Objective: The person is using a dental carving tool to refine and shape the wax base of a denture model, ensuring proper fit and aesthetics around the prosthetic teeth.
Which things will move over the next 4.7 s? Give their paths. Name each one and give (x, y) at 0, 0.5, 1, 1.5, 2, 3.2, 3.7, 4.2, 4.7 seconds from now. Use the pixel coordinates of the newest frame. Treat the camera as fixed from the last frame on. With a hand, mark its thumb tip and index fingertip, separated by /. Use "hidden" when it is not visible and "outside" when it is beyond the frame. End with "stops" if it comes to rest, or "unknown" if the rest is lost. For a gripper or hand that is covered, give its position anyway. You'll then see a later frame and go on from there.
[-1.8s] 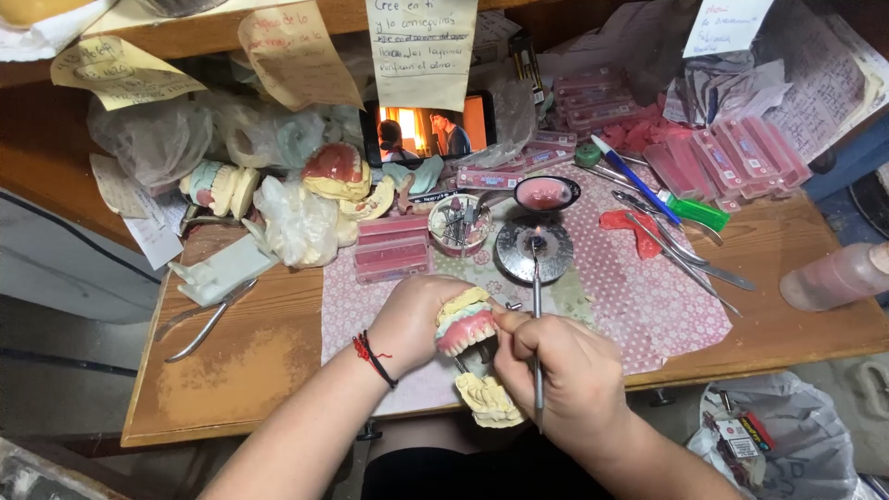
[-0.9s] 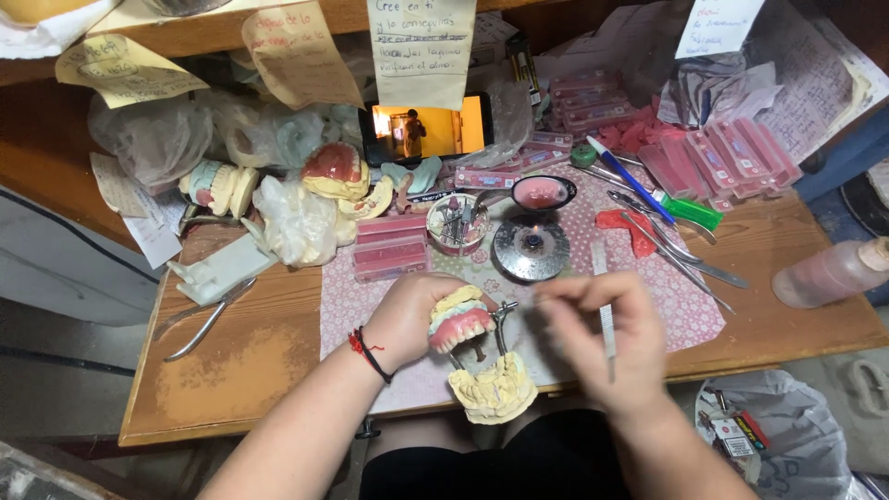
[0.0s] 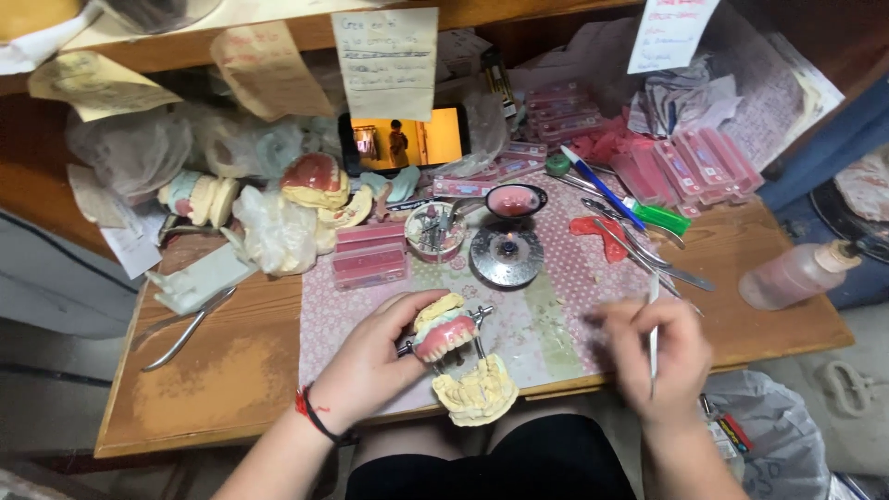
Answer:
denture model on metal articulator: (461, 357) (461, 358) (479, 362) (481, 348) (476, 349) (473, 343) (476, 343) (479, 345) (473, 335)
metal wax carving tool: (653, 319) (530, 369) (554, 368) (563, 348) (592, 268) (576, 224) (573, 224) (580, 286) (498, 366)
left hand: (437, 352)/(446, 294) (416, 327)/(446, 316) (468, 342)/(475, 293) (466, 335)/(478, 303) (456, 322)/(466, 301) (454, 318)/(461, 297) (451, 318)/(457, 297) (461, 327)/(471, 295) (458, 332)/(471, 291)
right hand: (617, 317)/(637, 332) (472, 425)/(527, 378) (501, 434)/(558, 384) (522, 420)/(570, 374) (583, 255)/(560, 237) (587, 221)/(564, 208) (586, 222)/(562, 210) (591, 285)/(570, 271) (524, 395)/(499, 365)

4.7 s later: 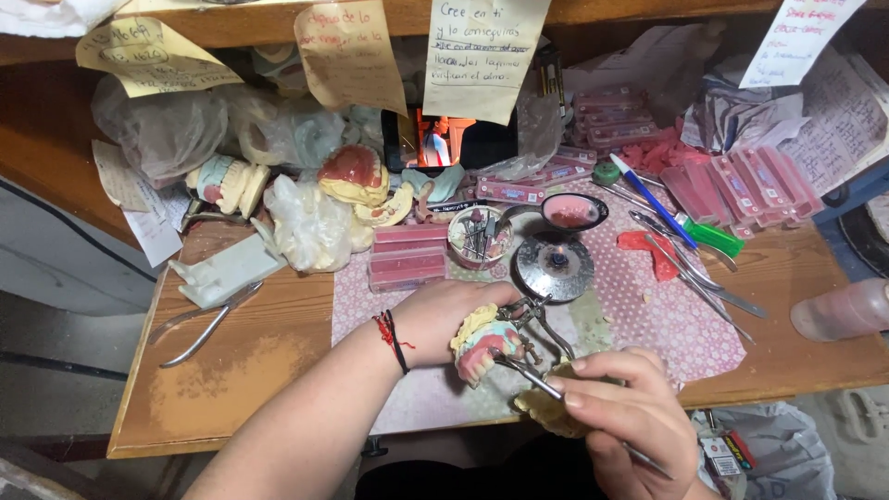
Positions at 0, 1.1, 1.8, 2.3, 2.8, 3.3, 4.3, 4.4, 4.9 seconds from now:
denture model on metal articulator: (517, 356) (512, 355) (513, 356) (519, 363) (522, 365) (520, 364) (497, 283) (496, 282) (500, 289)
metal wax carving tool: (569, 404) (534, 401) (535, 401) (600, 369) (667, 272) (690, 273) (636, 293) stops
left hand: (502, 351)/(516, 308) (510, 357)/(520, 308) (512, 356)/(517, 311) (505, 350)/(513, 310) (494, 354)/(510, 311) (495, 352)/(504, 317) (461, 225)/(468, 228) (463, 229)/(462, 232) (468, 235)/(458, 255)
right hand: (602, 440)/(569, 402) (563, 450)/(544, 430) (563, 446)/(549, 432) (620, 403)/(591, 372) (675, 272)/(661, 257) (695, 300)/(677, 256) (527, 385)/(514, 376) (507, 392)/(495, 383) (505, 385)/(496, 383)

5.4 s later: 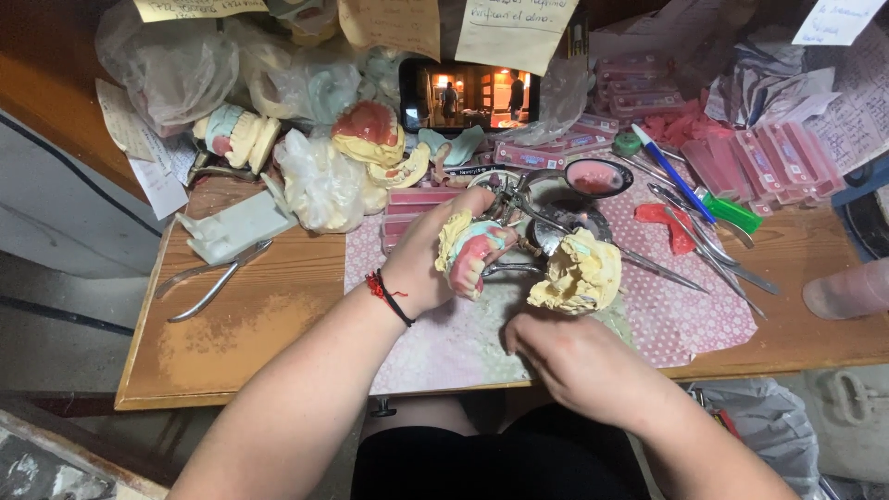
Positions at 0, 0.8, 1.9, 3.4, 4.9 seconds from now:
denture model on metal articulator: (522, 258) (540, 315) (544, 325) stops
left hand: (487, 202)/(485, 229) (530, 291)/(523, 275) (520, 301)/(528, 274) (519, 306)/(521, 277) (524, 297)/(534, 269)
right hand: (531, 348)/(516, 352) (648, 161)/(652, 180) (618, 166)/(619, 152) (633, 173)/(635, 167) (637, 286)/(623, 285)

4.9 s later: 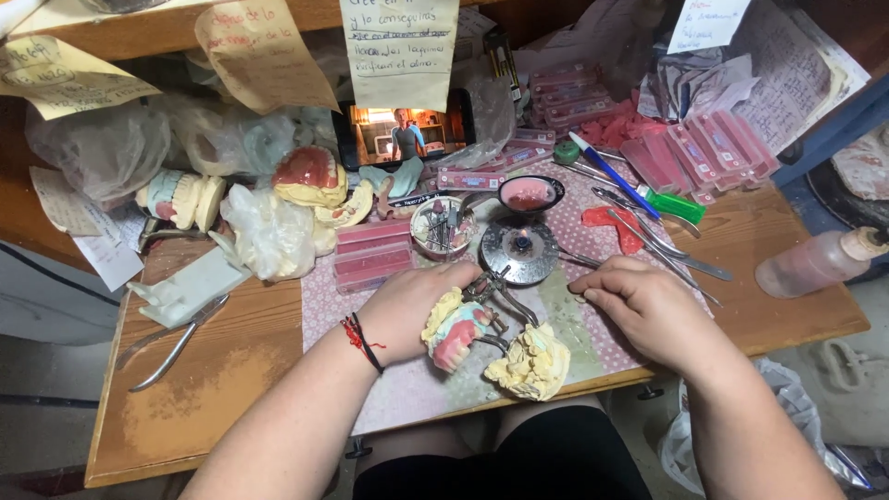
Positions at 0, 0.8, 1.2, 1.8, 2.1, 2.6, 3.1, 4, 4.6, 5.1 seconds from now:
denture model on metal articulator: (492, 340) (494, 341) (495, 340) (495, 339) (495, 339) (496, 338) (497, 339) (478, 347) (485, 353) (478, 364)
left hand: (472, 315)/(481, 284) (471, 316)/(480, 288) (479, 326)/(481, 282) (477, 326)/(480, 282) (477, 325)/(478, 287) (474, 323)/(478, 285) (475, 327)/(477, 286) (464, 323)/(460, 312) (465, 322)/(496, 284) (469, 329)/(501, 298)
right hand: (586, 287)/(574, 288) (586, 313)/(581, 306) (594, 295)/(586, 289) (596, 303)/(593, 301) (574, 315)/(575, 313) (560, 195)/(568, 192) (567, 182)/(574, 146) (593, 304)/(583, 298) (545, 342)/(539, 327) (530, 372)/(522, 360)

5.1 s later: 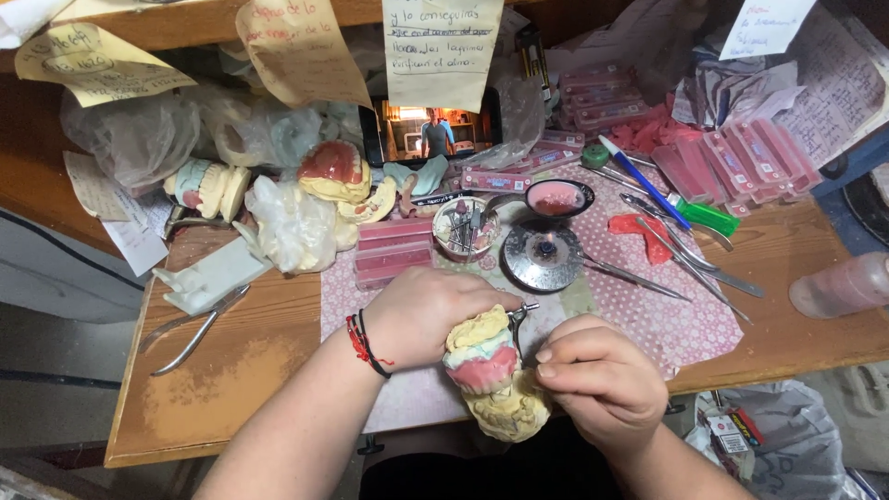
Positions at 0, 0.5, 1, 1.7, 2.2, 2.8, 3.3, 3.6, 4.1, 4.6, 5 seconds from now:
right hand: (549, 386)/(541, 374) (525, 386)/(534, 376) (517, 402)/(526, 399) (516, 403)/(522, 398) (510, 401)/(524, 386) (514, 401)/(522, 386) (512, 403)/(522, 387) (512, 403)/(522, 387) (513, 398)/(528, 384) (512, 402)/(524, 391) (516, 402)/(522, 391)

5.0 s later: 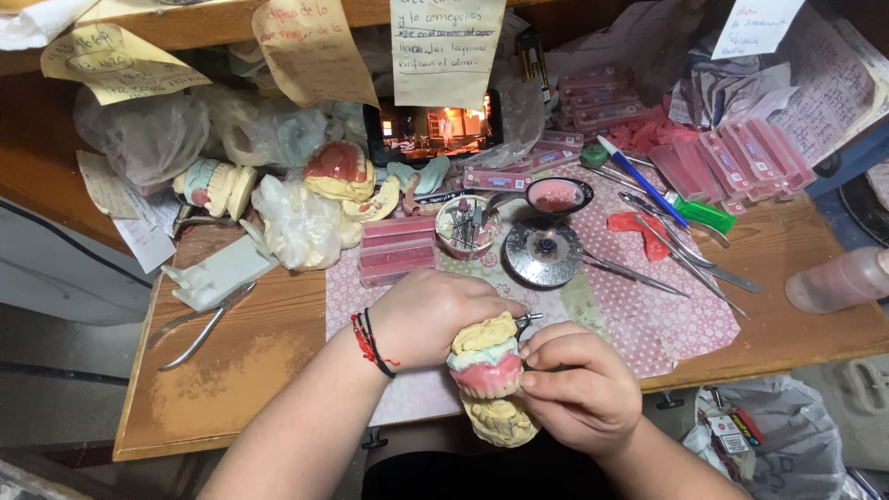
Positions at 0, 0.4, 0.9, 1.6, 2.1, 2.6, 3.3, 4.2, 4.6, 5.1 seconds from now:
denture model on metal articulator: (492, 376) (491, 377) (491, 375) (494, 368) (495, 362) (497, 363) (489, 358) (489, 360) (490, 360) (495, 372)
left hand: (492, 340)/(521, 315) (494, 341)/(521, 317) (494, 343)/(521, 317) (487, 338)/(499, 313) (487, 322)/(486, 312) (484, 313)/(486, 310) (484, 313)/(499, 304) (486, 311)/(502, 304) (486, 311)/(501, 303) (508, 314)/(520, 303)
right hand: (517, 392)/(523, 380) (515, 391)/(525, 381) (514, 390)/(523, 369) (515, 453)/(541, 312) (503, 439)/(517, 313) (505, 435)/(513, 327) (490, 429)/(512, 318) (491, 429)/(512, 321) (489, 432)/(514, 318) (485, 454)/(530, 329)

